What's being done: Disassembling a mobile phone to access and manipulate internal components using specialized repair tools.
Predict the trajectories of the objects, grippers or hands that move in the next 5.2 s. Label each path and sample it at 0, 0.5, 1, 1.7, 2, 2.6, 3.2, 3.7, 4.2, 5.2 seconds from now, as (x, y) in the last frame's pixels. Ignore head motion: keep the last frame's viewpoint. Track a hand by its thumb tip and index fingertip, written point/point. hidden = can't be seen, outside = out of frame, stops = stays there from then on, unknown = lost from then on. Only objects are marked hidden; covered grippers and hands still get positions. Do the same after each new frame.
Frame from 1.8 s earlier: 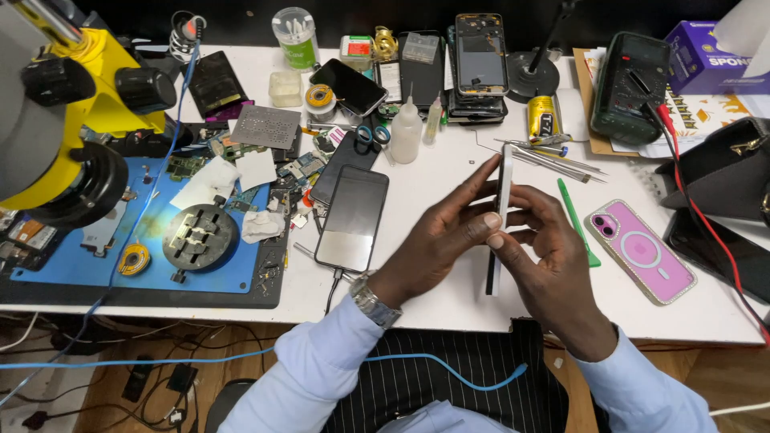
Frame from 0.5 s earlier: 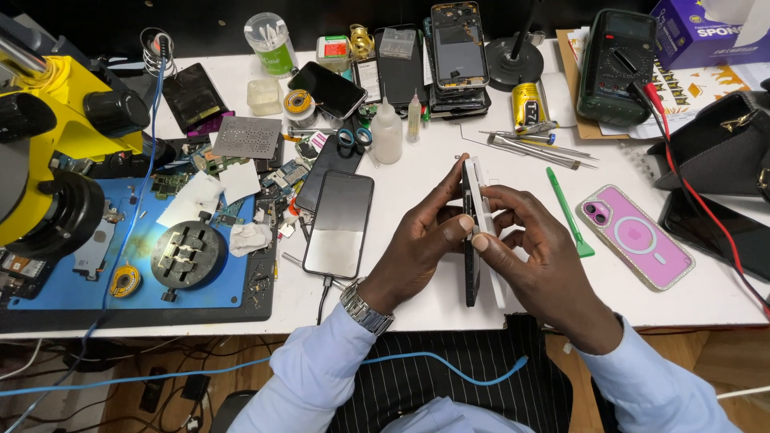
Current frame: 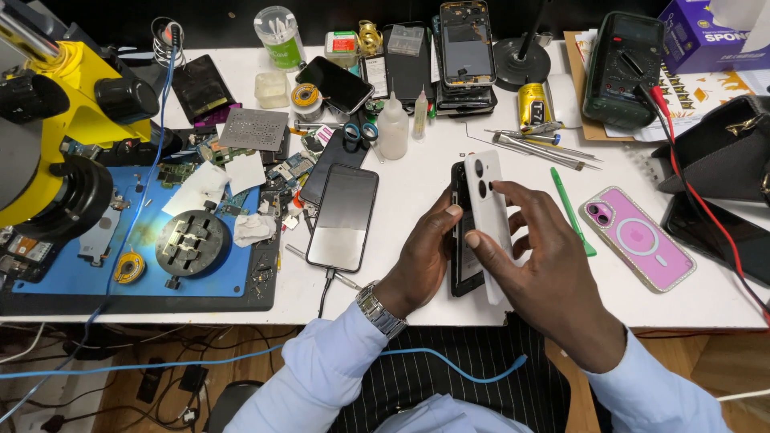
black Infinix phone body: (461, 231) (451, 221) (433, 224) (415, 206) (411, 205) (457, 226) (444, 243) (439, 244) stops
white phone back cover: (491, 226) (502, 213) (518, 222) (450, 219) (435, 211) (410, 177) stops
precision screwdriver with blue cap: (532, 135) (532, 135) (532, 135) (532, 135) (532, 135) (526, 136) (532, 131) (496, 182) (469, 187) (455, 187)
left hand: (459, 205)/(484, 171) (426, 192)/(471, 188) (422, 195)/(445, 190) (384, 169)/(425, 170) (381, 166)/(425, 163) (437, 253)/(467, 192) (453, 204)/(464, 196) (452, 204)/(459, 180) (453, 201)/(458, 181) (453, 208)/(457, 183)
right hand: (473, 239)/(494, 185) (531, 202)/(510, 178) (542, 220)/(548, 176) (464, 217)/(470, 170) (446, 214)/(454, 186) (549, 136)/(549, 134) (550, 132)/(557, 134) (499, 181)/(523, 171) (467, 188)/(480, 176) (443, 210)/(470, 174)

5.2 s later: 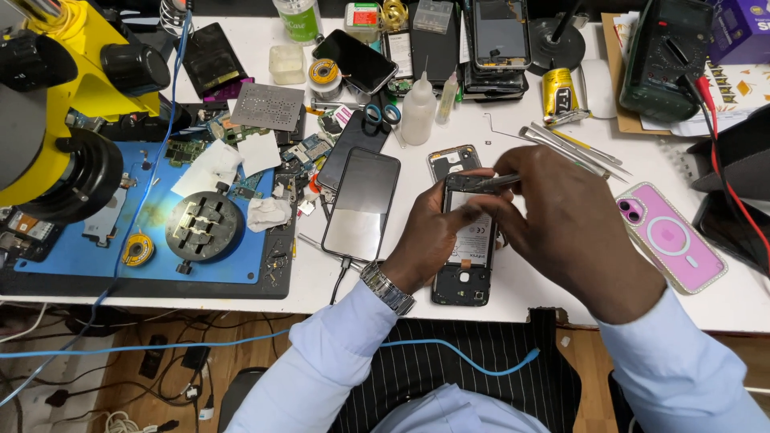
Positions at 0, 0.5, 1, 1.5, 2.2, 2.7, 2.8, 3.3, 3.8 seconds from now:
black Infinix phone body: (466, 241) (467, 240) (464, 237) (451, 233) (439, 276) (443, 241) (435, 232) (433, 223) (461, 244)
precision screwdriver with blue cap: (499, 182) (503, 177) (530, 162) (489, 188) (471, 200) (498, 197) (496, 199) (500, 198) (547, 164)
left hand: (486, 202)/(490, 175) (488, 197)/(492, 171) (483, 194)/(485, 170) (462, 212)/(470, 164) (469, 225)/(478, 176) (455, 218)/(461, 169) (448, 206)/(456, 157) (453, 187)/(459, 159) (485, 204)/(492, 178)
right hand: (477, 204)/(508, 167) (485, 189)/(499, 153) (502, 177)/(539, 117) (481, 191)/(469, 182) (482, 204)/(482, 205) (495, 199)/(496, 203) (489, 202)/(494, 206) (497, 207)/(492, 205) (529, 167)/(562, 133)

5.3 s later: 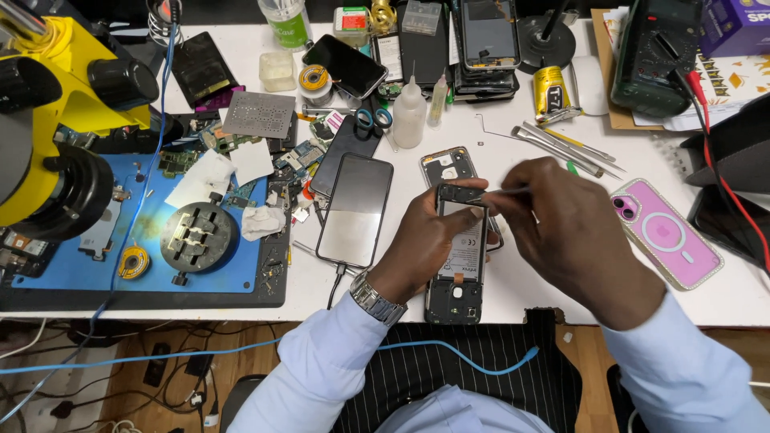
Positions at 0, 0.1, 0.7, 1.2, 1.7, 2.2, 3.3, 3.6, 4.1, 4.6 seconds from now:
black Infinix phone body: (458, 255) (456, 253) (457, 253) (447, 248) (447, 244) (449, 246) (454, 253) stops
precision screwdriver with blue cap: (510, 191) (502, 190) (519, 189) (525, 171) (516, 170) (525, 167) (518, 188) stops
left hand: (483, 210)/(487, 186) (485, 206)/(489, 184) (484, 208)/(485, 184) (468, 206)/(473, 179) (461, 207)/(468, 175) (465, 209)/(474, 176) (478, 212)/(474, 186) (479, 211)/(476, 186) (474, 214)/(475, 183) (474, 217)/(477, 186)
right hand: (494, 200)/(515, 185) (484, 213)/(515, 178) (506, 190)/(520, 172) (499, 187)/(529, 138) (496, 188)/(517, 139) (499, 185)/(523, 137) (507, 190)/(529, 177) (494, 207)/(523, 171) (500, 194)/(518, 156) (503, 206)/(507, 156)

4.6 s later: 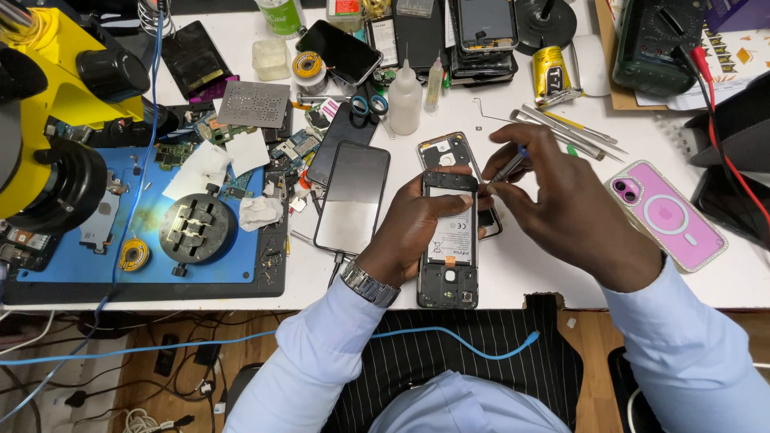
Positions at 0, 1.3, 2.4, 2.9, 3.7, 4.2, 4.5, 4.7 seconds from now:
right hand: (497, 191)/(499, 140) (476, 193)/(516, 161) (495, 174)/(513, 139) (495, 174)/(510, 139) (497, 178)/(500, 157) (502, 181)/(500, 151) (497, 178)/(510, 150) (494, 177)/(509, 145)

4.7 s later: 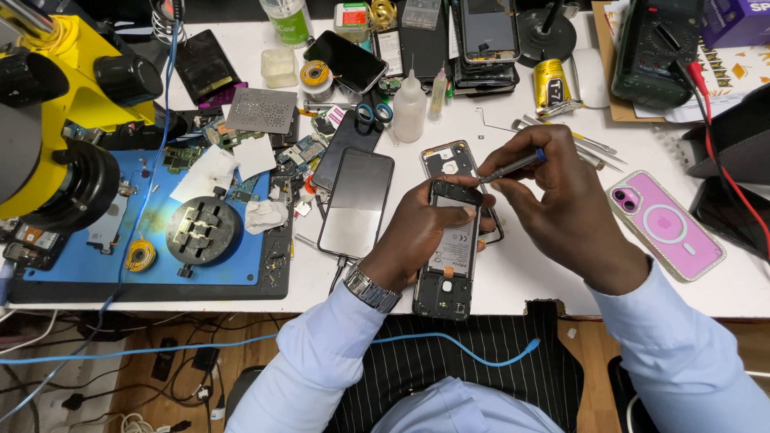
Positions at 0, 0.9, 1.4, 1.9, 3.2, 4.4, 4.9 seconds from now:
right hand: (496, 183)/(512, 152) (483, 183)/(506, 154) (497, 191)/(499, 161) (499, 187)/(498, 160) (480, 179)/(497, 157) (495, 186)/(500, 156) (488, 179)/(514, 139)

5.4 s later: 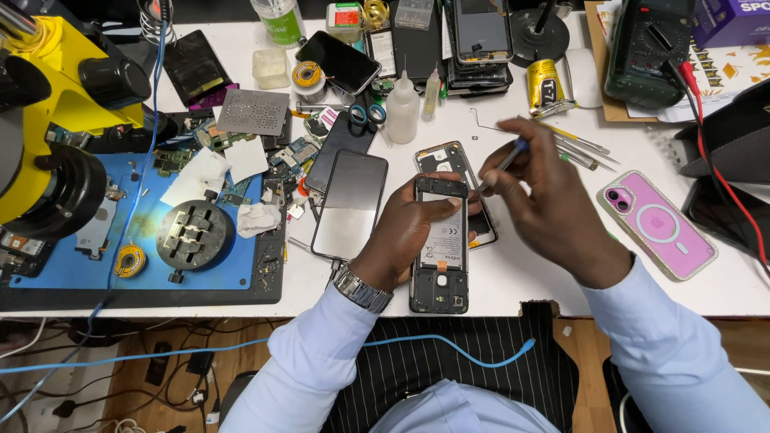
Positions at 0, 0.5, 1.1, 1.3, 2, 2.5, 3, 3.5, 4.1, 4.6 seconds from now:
black Infinix phone body: (439, 245) (441, 246) (442, 241) (444, 240) (450, 254) (453, 265) (452, 270) (449, 272) (447, 256) (446, 247)
precision screwdriver with blue cap: (503, 165) (515, 142) (515, 142) (515, 142) (515, 142) (515, 142) (515, 142) (515, 142) (515, 142) (520, 123)
long metal pry tool: (559, 139) (556, 138) (573, 98) (598, 132) (550, 158) (546, 149) (526, 151) (511, 157) (535, 163) (521, 166)
left hand: (459, 206)/(459, 181) (463, 205)/(464, 182) (463, 201)/(457, 173) (458, 192)/(456, 170) (477, 215)/(479, 193) (485, 232)/(493, 213) (488, 242)/(497, 224) (485, 244)/(502, 229) (476, 213)/(478, 200) (467, 201)/(468, 184)
right hand: (487, 175)/(501, 132) (582, 141)/(573, 130) (584, 125)/(590, 119) (561, 147)/(594, 125) (526, 170)/(559, 152) (521, 173)/(545, 146) (515, 174)/(529, 143) (507, 173)/(514, 146) (537, 172)/(544, 167) (542, 133)/(553, 136)

